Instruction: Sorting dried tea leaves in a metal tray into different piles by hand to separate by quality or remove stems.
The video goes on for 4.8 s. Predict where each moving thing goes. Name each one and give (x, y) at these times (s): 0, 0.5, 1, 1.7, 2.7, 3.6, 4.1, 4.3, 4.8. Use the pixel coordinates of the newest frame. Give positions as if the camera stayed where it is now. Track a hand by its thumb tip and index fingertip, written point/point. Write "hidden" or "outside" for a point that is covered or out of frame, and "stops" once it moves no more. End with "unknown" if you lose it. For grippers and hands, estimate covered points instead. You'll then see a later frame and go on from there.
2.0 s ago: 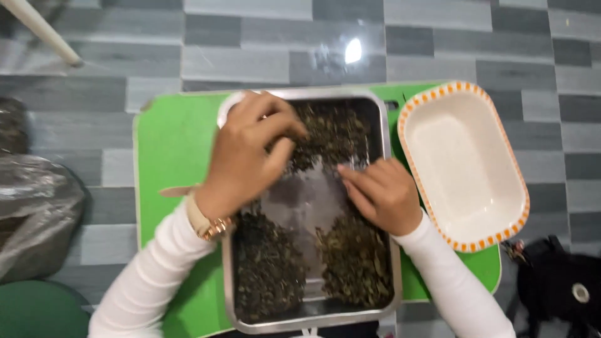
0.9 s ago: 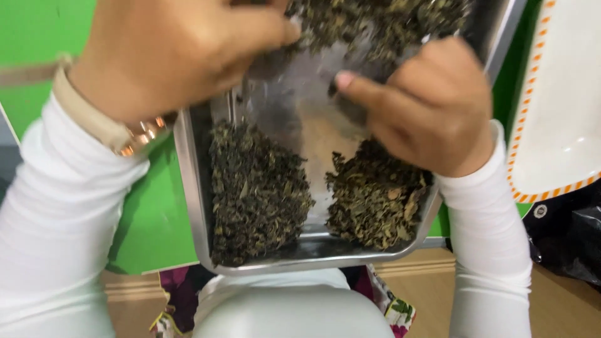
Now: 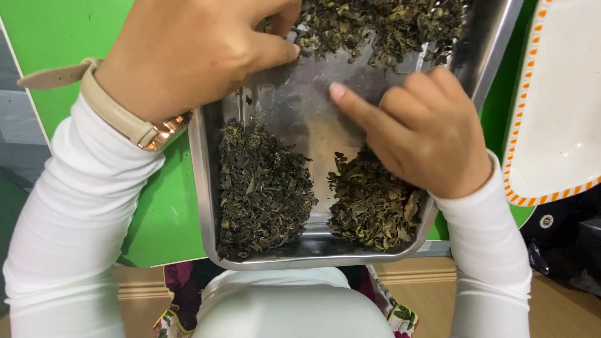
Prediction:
pile of mixed dried tea leaves: (376, 26) (380, 32) (374, 37) (365, 31) (365, 31) (369, 8) (362, 8) stops
left hand: (268, 27)/(269, 49) (296, 40)/(290, 50) (285, 32)/(297, 53) (339, 121)/(326, 105) (241, 5)/(281, 29) (307, 75)/(324, 72) (303, 67)/(319, 66) (298, 74)/(314, 76) (289, 88)/(315, 87)
right hand: (362, 107)/(332, 95) (367, 100)/(340, 80) (356, 100)/(335, 79) (377, 94)/(351, 79) (385, 126)/(356, 145) (396, 66)/(369, 50) (391, 75)/(369, 66) (387, 74)/(372, 70) (395, 76)/(378, 75)

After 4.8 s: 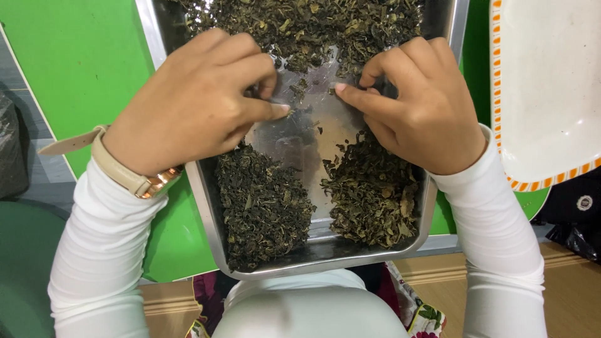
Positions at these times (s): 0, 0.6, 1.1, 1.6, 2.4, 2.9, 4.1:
pile of large olive-brown tea leaves: (372, 194) (372, 194) (372, 194) (372, 194) (383, 158) (378, 178) (368, 197)
left hand: (265, 111)/(288, 106) (277, 112)/(294, 93) (268, 88)/(274, 83) (273, 89)/(262, 91) (275, 89)/(279, 99) (277, 96)/(281, 96) (234, 64)/(256, 76)
right hand: (355, 86)/(338, 88) (339, 122)/(325, 119) (356, 88)/(300, 91) (327, 152)/(301, 152) (342, 222)/(328, 212) (400, 253)/(396, 240) (324, 230)/(315, 215)

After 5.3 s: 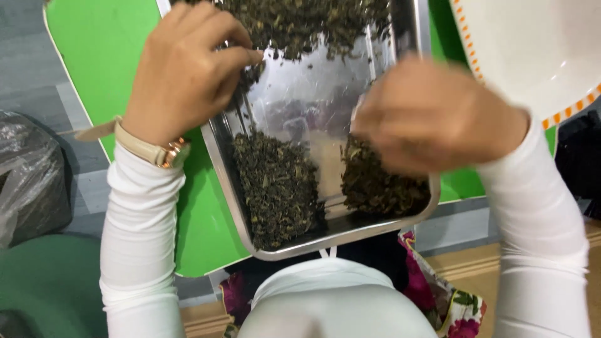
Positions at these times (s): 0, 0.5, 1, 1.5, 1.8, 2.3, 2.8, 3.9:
pile of mixed dried tea leaves: (300, 24) (287, 1) outside (288, 8) stops
left hand: (239, 48)/(255, 58) (251, 45)/(253, 20) (262, 36)/(247, 42) (279, 75)/(279, 74) (284, 75)/(276, 82) (285, 73)/(272, 81) (285, 74)/(272, 78) (278, 70)/(265, 86)
right hand: (368, 126)/(364, 143) (331, 55)/outside (336, 46)/(322, 26) (345, 83)/(334, 76) (330, 82)/(341, 77) (335, 80)/(345, 77) (361, 97)/(355, 88) (325, 77)/(336, 81)

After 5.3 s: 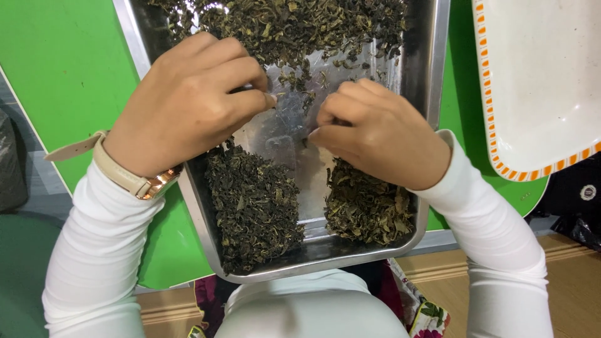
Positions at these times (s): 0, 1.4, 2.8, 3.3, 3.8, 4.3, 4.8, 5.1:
pile of fine dark tea leaves: (254, 208) (254, 208) (254, 208) (254, 208) (254, 208) (254, 208) (261, 212) (259, 222)
left hand: (275, 90)/(256, 101) (275, 83)/(260, 94) outside outside unknown
right hand: (314, 129)/(323, 135) (347, 108)/(332, 104) (420, 227)/(392, 229) (414, 221)/(389, 222) (415, 197)/(389, 201) (282, 222)/(273, 220) (254, 193)/(250, 205) (241, 220)/(245, 224)

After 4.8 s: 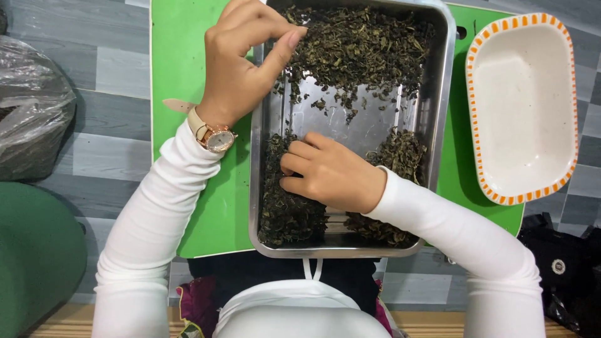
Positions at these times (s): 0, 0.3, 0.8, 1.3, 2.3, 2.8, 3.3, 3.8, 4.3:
pile of large olive-brown tea leaves: (393, 178) (393, 178) (393, 178) (386, 191) (385, 203) stops
left hand: (302, 31)/(300, 42) (311, 42)/(310, 49) (317, 49)/(314, 56) (336, 93)/(329, 91) (327, 128)/(327, 128) (306, 111)/(305, 102) (314, 124)/(311, 118) (323, 121)/(317, 117) (331, 109)/(345, 97)
right hand: (294, 171)/(289, 180) (290, 178)/(290, 185) (315, 220)/(309, 224) (386, 192)/(376, 182) (367, 159)/(360, 161) (357, 142)/(340, 132) (375, 119)/(360, 107) (372, 120)/(358, 114) (387, 130)/(374, 131)

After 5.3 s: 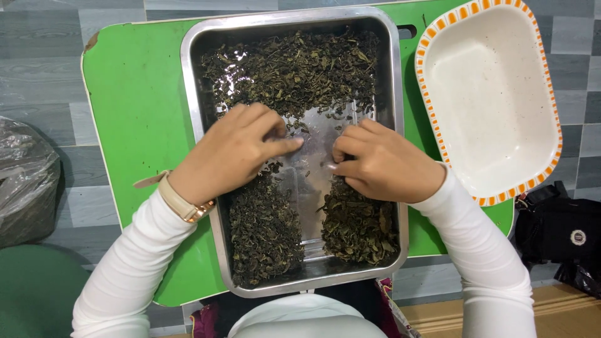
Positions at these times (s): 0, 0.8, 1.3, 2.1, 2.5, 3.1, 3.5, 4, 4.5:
left hand: (273, 145)/(291, 150) (269, 140)/(284, 141) (262, 152)/(281, 139) (230, 135)/(243, 125) (224, 128)/(240, 124) (229, 105)/(234, 113) (210, 94)/(230, 104) (212, 86)/(226, 100) (209, 87)/(230, 99)
right hand: (343, 165)/(331, 167) (323, 165)/(300, 163) (313, 168)/(278, 167) (319, 173)/(292, 157) (305, 165)/(270, 153) (292, 156)/(256, 136) (293, 169)/(259, 149) (289, 154)/(267, 135) (299, 142)/(270, 118)

